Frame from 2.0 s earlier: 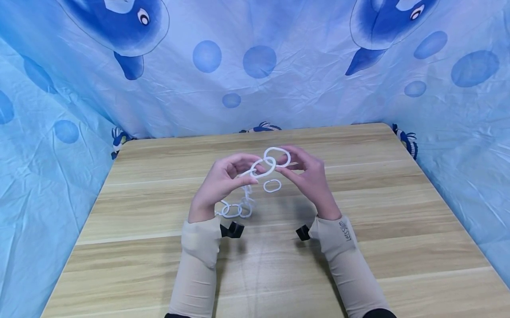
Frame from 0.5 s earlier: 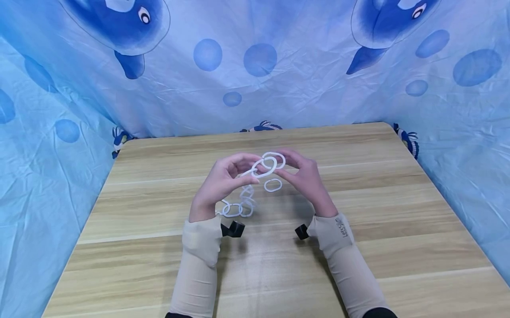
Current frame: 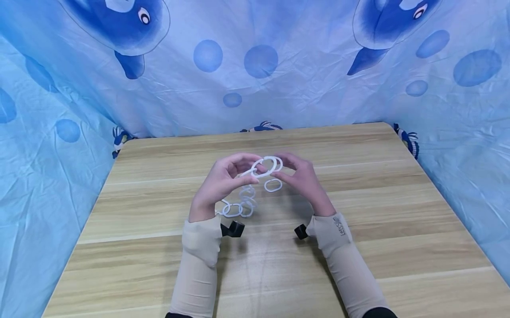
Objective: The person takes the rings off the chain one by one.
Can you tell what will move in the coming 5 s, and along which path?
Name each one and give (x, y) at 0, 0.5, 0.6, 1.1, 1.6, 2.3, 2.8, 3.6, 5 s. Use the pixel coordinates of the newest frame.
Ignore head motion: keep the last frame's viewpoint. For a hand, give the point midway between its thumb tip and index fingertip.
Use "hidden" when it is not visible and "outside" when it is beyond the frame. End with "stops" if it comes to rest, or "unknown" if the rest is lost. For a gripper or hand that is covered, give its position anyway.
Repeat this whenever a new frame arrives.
white plastic ring: (271, 164) (267, 168) (266, 169) (263, 175) (261, 179) (258, 182) (254, 184) stops
right hand: (268, 166) (265, 169) (265, 171) (262, 177) (259, 180) (254, 181) (248, 180) (252, 178) (259, 163)

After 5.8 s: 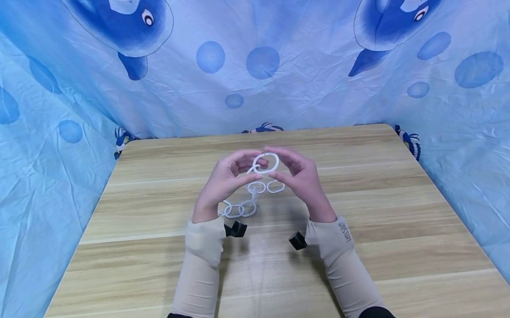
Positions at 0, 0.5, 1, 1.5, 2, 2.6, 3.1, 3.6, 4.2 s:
white plastic ring chain: (249, 205) (251, 205) (252, 200) (252, 192) stops
white plastic ring: (265, 163) (270, 162) (274, 158) (272, 160) (268, 163) stops
white plastic ring: (251, 170) (257, 171) (261, 170) (255, 160) (252, 158) (253, 158) (252, 158) (252, 157) (250, 154)
left hand: (257, 166) (261, 171) (255, 170) (247, 160) (245, 158) (244, 157) (244, 157) stops
right hand: (264, 162) (267, 159) (272, 154) (271, 155) (267, 159) stops

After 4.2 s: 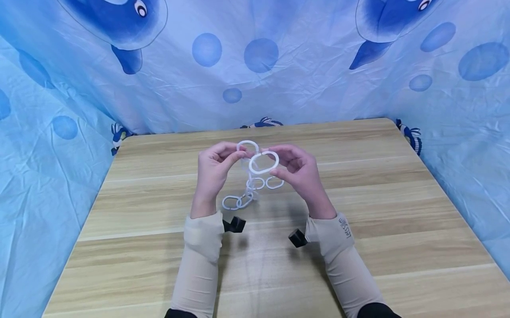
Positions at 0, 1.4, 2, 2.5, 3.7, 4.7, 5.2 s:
white plastic ring: (264, 162) (263, 162) (272, 163) (276, 168) (289, 172) (290, 181) (286, 183)
right hand: (264, 160) (263, 163) (270, 166) (276, 171) (288, 175) (288, 183) (284, 184)

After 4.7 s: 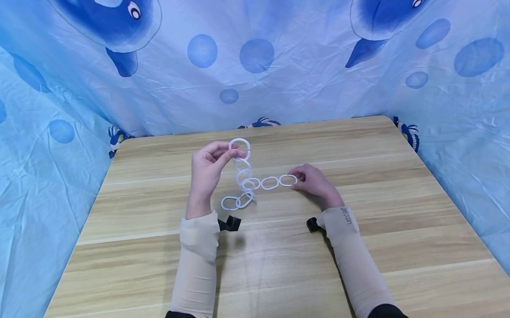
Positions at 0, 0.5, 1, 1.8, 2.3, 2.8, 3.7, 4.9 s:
white plastic ring chain: (244, 183) (245, 183) (245, 184) (249, 185) (251, 187) (256, 187) (269, 184) (271, 186)
white plastic ring: (239, 149) (239, 149) (240, 150) (247, 153) (249, 154) (249, 152) (243, 149) (249, 153)
left hand: (232, 148) (232, 148) (233, 149) (239, 152) (241, 153) (241, 152) (235, 149) (239, 147)
right hand: (286, 183) (282, 184) (279, 180) (262, 172) (247, 176) (248, 178) (261, 171) (262, 169)

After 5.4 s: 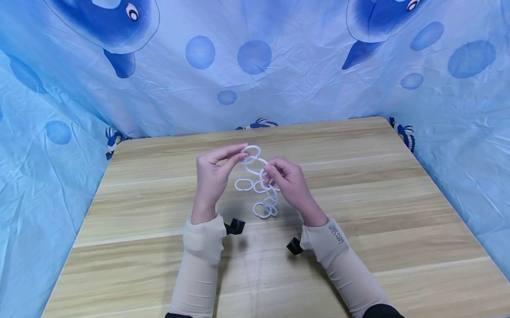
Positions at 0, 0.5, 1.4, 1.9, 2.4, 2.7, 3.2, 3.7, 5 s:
white plastic ring: (250, 155) (253, 157) (249, 159) (244, 158) (224, 157) (219, 158) (215, 164) (220, 170) (225, 181)
left hand: (241, 150) (245, 152) (239, 151) (232, 149) (213, 148) (209, 149) (208, 156) (214, 163) (219, 176)

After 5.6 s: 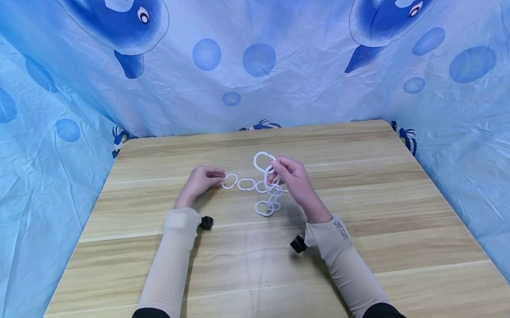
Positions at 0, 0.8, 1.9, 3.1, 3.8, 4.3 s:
white plastic ring chain: (271, 184) (271, 184) (271, 185) (264, 189) (263, 187) (257, 185)
left hand: (219, 177) (223, 168) (230, 167) (248, 171) (245, 167) (240, 164)
right hand: (266, 167) (266, 168) (265, 168) (257, 178) (256, 178) (254, 181)

